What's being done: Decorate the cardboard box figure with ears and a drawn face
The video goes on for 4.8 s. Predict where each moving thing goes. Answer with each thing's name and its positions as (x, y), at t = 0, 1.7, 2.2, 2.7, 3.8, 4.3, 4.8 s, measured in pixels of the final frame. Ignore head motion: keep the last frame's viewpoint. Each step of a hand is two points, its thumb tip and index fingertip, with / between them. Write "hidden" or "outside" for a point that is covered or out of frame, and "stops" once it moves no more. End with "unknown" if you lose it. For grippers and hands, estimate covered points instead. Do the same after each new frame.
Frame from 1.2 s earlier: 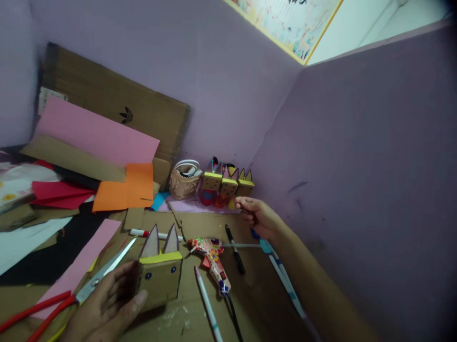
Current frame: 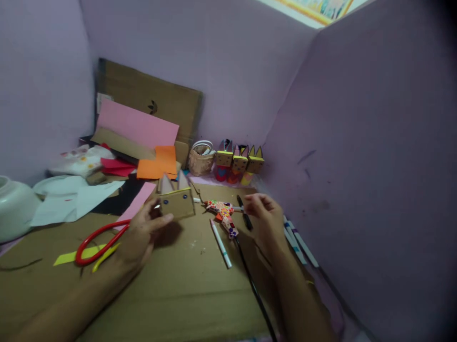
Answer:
cardboard box head with ears: (176, 202) (192, 211) (192, 205) (191, 208) (200, 216) (198, 214) (194, 212)
white marker with teal band and pink tip: (221, 244) hidden (222, 225) (222, 227) (239, 235) (238, 236) (241, 234)
left hand: (176, 213)/(171, 197) (187, 212)/(175, 204) (188, 209)/(180, 202) (192, 215)/(190, 202) (200, 228)/(196, 210) (199, 223)/(196, 210) (195, 220)/(189, 206)

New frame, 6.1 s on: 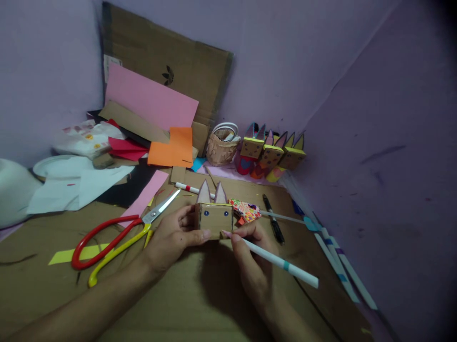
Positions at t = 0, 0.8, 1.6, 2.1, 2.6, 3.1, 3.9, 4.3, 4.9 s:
cardboard box head with ears: (215, 219) (215, 219) (215, 218) (214, 218) (207, 212) (216, 207) (208, 217) stops
white marker with teal band and pink tip: (268, 256) (265, 258) (271, 253) (276, 247) (282, 241) (300, 247) (275, 282) (237, 256) (225, 250)
left hand: (216, 232)/(209, 208) (216, 232)/(210, 209) (216, 233)/(209, 209) (215, 232)/(209, 208) (207, 224)/(202, 200) (206, 221)/(199, 192) (179, 248)/(190, 245) (222, 294)/(234, 288) (209, 265)/(222, 262)
right hand: (233, 233)/(232, 243) (229, 234)/(227, 242) (234, 231)/(234, 242) (239, 227)/(241, 236) (246, 220)/(247, 231) (263, 219)/(260, 230) (241, 232)/(230, 232) (234, 229)/(232, 234) (229, 244)/(229, 244)

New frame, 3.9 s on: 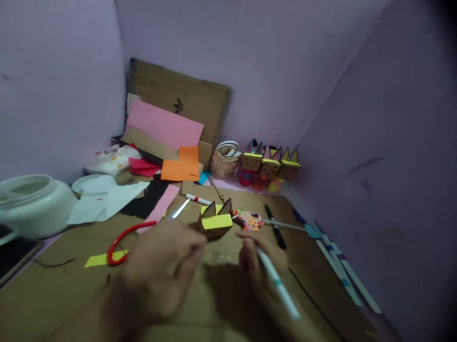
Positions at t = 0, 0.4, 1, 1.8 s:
white marker with teal band and pink tip: (273, 276) (241, 256) (230, 251) (237, 250)
left hand: (194, 245)/(203, 241) (229, 287)/(239, 281) (218, 263)/(228, 260) (214, 262)/(216, 278)
right hand: (243, 235)/(234, 235) (237, 234)/(236, 240) (234, 248)/(233, 247) (235, 246)/(237, 255)

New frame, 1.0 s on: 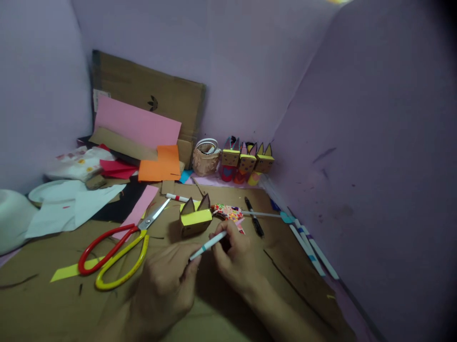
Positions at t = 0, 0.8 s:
left hand: (197, 256)/(207, 252) (194, 257)/(198, 271)

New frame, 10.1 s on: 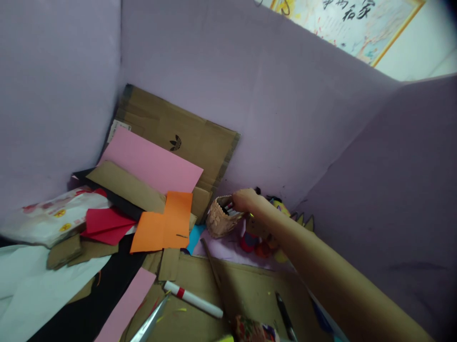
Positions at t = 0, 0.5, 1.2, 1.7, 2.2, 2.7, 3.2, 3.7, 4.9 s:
right hand: (232, 208)/(232, 202) (239, 200)/(241, 196) unknown

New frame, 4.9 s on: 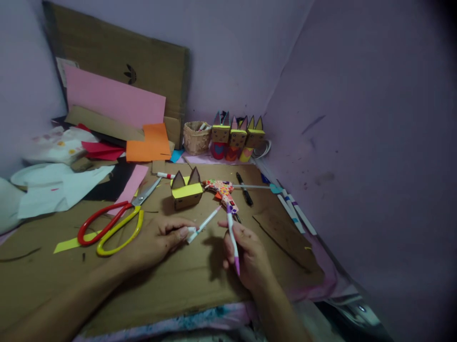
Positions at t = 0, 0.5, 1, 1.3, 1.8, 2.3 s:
white dual-tip marker with purple band: (233, 241) (217, 275) (214, 275) (217, 279) (249, 171) (220, 189)
white marker cap: (191, 230) (191, 234) (192, 243) (195, 251) (268, 162) (227, 202)
left hand: (195, 229)/(194, 237) (190, 234)/(196, 239) (191, 242)/(196, 244) (195, 246)/(195, 253) (182, 209)/(174, 182) (187, 193)/(191, 194)
right hand: (231, 225)/(220, 227) (206, 260)/(195, 273) (203, 259)/(191, 275) (205, 261)/(197, 280) (242, 166)/(244, 173) (202, 195)/(209, 179)

